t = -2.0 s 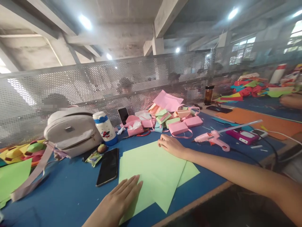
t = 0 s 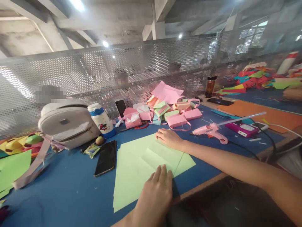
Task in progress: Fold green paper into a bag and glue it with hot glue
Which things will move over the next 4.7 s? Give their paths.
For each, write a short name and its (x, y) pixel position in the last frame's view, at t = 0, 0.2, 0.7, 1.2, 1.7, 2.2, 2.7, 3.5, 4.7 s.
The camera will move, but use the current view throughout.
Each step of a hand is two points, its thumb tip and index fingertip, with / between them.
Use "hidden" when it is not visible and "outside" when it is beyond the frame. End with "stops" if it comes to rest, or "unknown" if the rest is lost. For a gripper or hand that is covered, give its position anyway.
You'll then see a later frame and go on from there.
creased light green paper sheet: (160, 161) (160, 159) (160, 160) (155, 151) (151, 151) stops
left hand: (166, 188)/(171, 172) (167, 184)/(172, 171) (161, 186)/(170, 169) (144, 161)/(155, 159) (141, 162)/(142, 170) (141, 162)/(138, 170) (140, 163)/(139, 170) (140, 164)/(138, 171) (143, 167)/(154, 163)
right hand: (160, 138)/(158, 140) (158, 139)/(158, 140) (168, 154)/(167, 157) (171, 153)/(172, 157) (169, 155)/(173, 158) (167, 152)/(175, 155) (168, 152)/(176, 155) (166, 153)/(172, 157) (167, 154)/(172, 157)

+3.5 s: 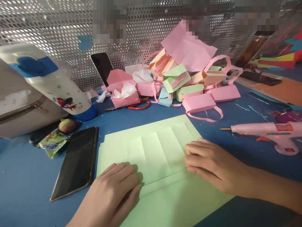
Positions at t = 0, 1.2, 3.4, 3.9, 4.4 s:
creased light green paper sheet: (157, 156) (157, 158) (158, 159) (160, 160) (165, 160)
left hand: (138, 183)/(134, 198) (144, 197)/(165, 184) unknown
right hand: (188, 166)/(199, 174) (189, 165)/(197, 173) (196, 178)/(174, 176) (245, 169)/(207, 161) (213, 164)/(207, 165)

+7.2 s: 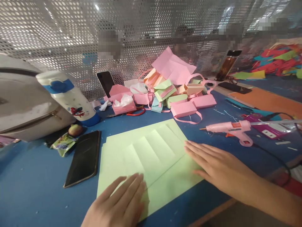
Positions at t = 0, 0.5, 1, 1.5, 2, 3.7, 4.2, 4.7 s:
right hand: (192, 168)/(184, 149) (167, 196)/(153, 184) (161, 193)/(150, 180) (161, 194)/(148, 182) (161, 195)/(148, 182) (160, 194)/(147, 183) (159, 192)/(148, 183) (160, 195)/(148, 184)

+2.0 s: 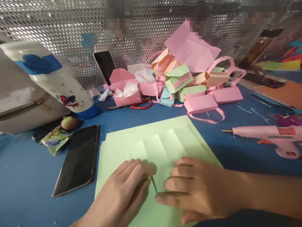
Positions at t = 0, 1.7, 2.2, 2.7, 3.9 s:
creased light green paper sheet: (160, 165) (158, 165) (159, 165) (159, 165) (163, 181)
right hand: (178, 222)/(159, 199) (176, 220)/(158, 201) (176, 218)/(158, 201) (177, 222)/(159, 202) (215, 205)/(199, 196)

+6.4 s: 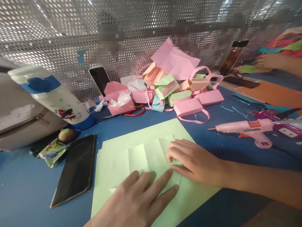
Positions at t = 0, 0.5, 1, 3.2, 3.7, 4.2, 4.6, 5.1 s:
creased light green paper sheet: (149, 166) (148, 165) (150, 172) (155, 182) (155, 177) (155, 180) (154, 185) (156, 183)
left hand: (162, 207)/(176, 187) (159, 204)/(176, 187) (168, 206)/(180, 191) unknown
right hand: (170, 163)/(173, 164) (192, 174)/(179, 171) (195, 160)/(188, 163) (172, 160)/(161, 162) (173, 160)/(162, 163) (171, 158)/(160, 155) (168, 154)/(158, 154) (167, 155)/(159, 154)

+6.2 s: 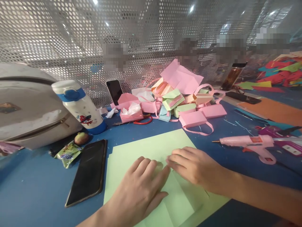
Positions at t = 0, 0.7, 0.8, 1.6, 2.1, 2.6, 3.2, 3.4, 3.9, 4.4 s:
creased light green paper sheet: (165, 192) (165, 189) (165, 189) (164, 190) (164, 190) (164, 191) (163, 195) (161, 194) (161, 200) (155, 208)
left hand: (166, 193)/(170, 169) (169, 197)/(174, 172) (168, 197)/(174, 171) (167, 196)/(173, 171) (167, 194)/(172, 171) (167, 193)/(172, 172) (166, 192)/(173, 172) (164, 191)/(173, 172) (166, 178)/(168, 167) (159, 173)/(153, 166)
right hand: (175, 167)/(169, 167) (177, 163)/(164, 159) (177, 163)/(163, 159) (175, 163)/(162, 157) (176, 162)/(161, 158) (173, 161)/(160, 160) (192, 167)/(173, 162) (203, 171)/(182, 166) (177, 168)/(177, 160) (170, 181)/(172, 175)

